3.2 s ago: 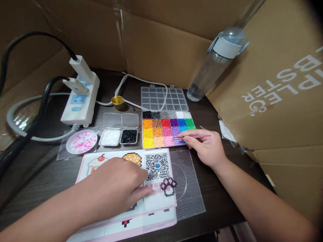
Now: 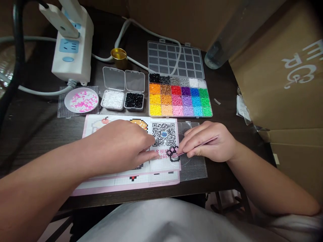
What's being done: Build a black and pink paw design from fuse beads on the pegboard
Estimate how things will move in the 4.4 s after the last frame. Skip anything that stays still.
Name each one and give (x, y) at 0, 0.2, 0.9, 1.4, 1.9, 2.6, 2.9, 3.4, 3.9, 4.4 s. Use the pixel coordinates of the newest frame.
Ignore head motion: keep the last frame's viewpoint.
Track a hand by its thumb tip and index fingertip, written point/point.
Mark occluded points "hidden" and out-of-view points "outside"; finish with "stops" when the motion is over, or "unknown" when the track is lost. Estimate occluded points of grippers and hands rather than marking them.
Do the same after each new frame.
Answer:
pink tweezers: (197, 147) (197, 146) (197, 146) (199, 144) (210, 106) (204, 109) (206, 108) (202, 143) (198, 145) (197, 145)
right hand: (185, 159)/(181, 158) (184, 159)/(180, 157) (185, 159)/(181, 157) (188, 157)/(185, 153) (198, 105)/(193, 105) (192, 109)/(188, 109) (194, 108)/(190, 107) (189, 155)/(186, 153) (186, 156)/(183, 155) (185, 156)/(181, 155)

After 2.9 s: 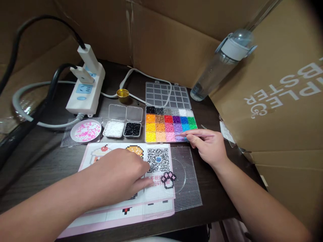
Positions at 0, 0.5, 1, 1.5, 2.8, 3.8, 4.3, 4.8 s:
pink tweezers: (195, 136) (193, 169) (190, 171) (189, 171) (199, 133) (194, 137) (200, 137) (193, 172)
right hand: (186, 135)/(182, 134) (183, 182)/(180, 180) (180, 183)/(177, 182) (179, 182)/(175, 182) (188, 132)/(185, 131) (184, 136)/(181, 136) (189, 137)/(186, 137) (182, 182)/(180, 183)

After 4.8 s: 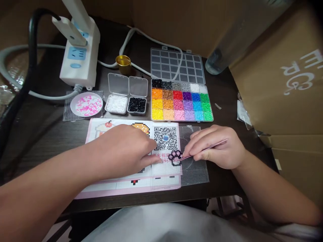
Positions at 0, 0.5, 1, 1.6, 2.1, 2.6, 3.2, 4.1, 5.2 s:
pink tweezers: (203, 151) (200, 151) (199, 150) (199, 150) (204, 143) (209, 112) (206, 113) (202, 150) (199, 150)
right hand: (190, 160)/(188, 161) (187, 160)/(185, 160) (185, 159)/(182, 161) (185, 159)/(181, 160) (191, 153)/(189, 153) (197, 111)/(192, 111) (194, 112)/(190, 113) (188, 161)/(184, 160) (186, 162)/(182, 162)

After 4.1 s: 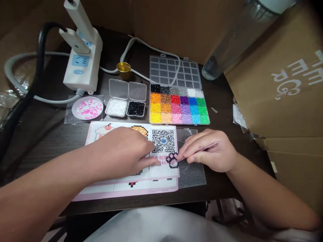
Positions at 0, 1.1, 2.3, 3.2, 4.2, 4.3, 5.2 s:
pink tweezers: (197, 152) (195, 152) (206, 115) (201, 117) (200, 144) (198, 149) (195, 153)
right hand: (184, 163)/(181, 162) (183, 164)/(179, 164) (194, 114)/(190, 114) (190, 116)/(186, 116) (188, 153)/(185, 152) (186, 160)/(183, 157) (184, 165)/(181, 165)

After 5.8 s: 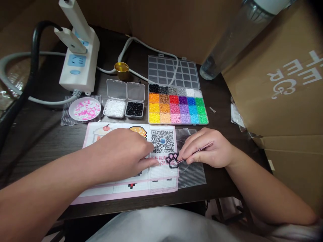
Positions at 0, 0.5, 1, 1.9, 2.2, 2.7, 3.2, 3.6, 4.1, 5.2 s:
pink tweezers: (195, 153) (195, 152) (207, 125) (200, 117) (199, 117) (200, 118) (200, 118) (204, 116) (202, 149) (195, 152)
left hand: (154, 161)/(135, 161) (165, 167)/(154, 171) (158, 163)/(150, 164) (152, 161)/(148, 157) (151, 162)/(146, 157) stops
right hand: (184, 165)/(180, 164) (185, 165)/(180, 163) (196, 125)/(194, 125) (190, 117)/(186, 117) (189, 118)/(186, 118) (189, 119)/(186, 119) (189, 118)/(186, 119) (192, 116)/(189, 117) (193, 161)/(190, 159) (186, 163)/(181, 161)

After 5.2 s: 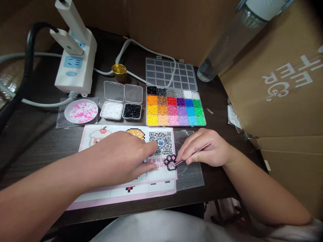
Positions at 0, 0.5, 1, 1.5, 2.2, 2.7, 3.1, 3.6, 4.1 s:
pink tweezers: (193, 154) (193, 154) (193, 154) (212, 109) (199, 118) (197, 119) (198, 119) (204, 117) (196, 148)
right hand: (184, 166)/(180, 163) (183, 166)/(180, 164) (183, 166)/(179, 164) (202, 110)/(199, 109) (188, 118)/(184, 119) (187, 119)/(184, 119) (187, 119)/(183, 119) (191, 118)/(188, 118) (188, 159)/(186, 156)

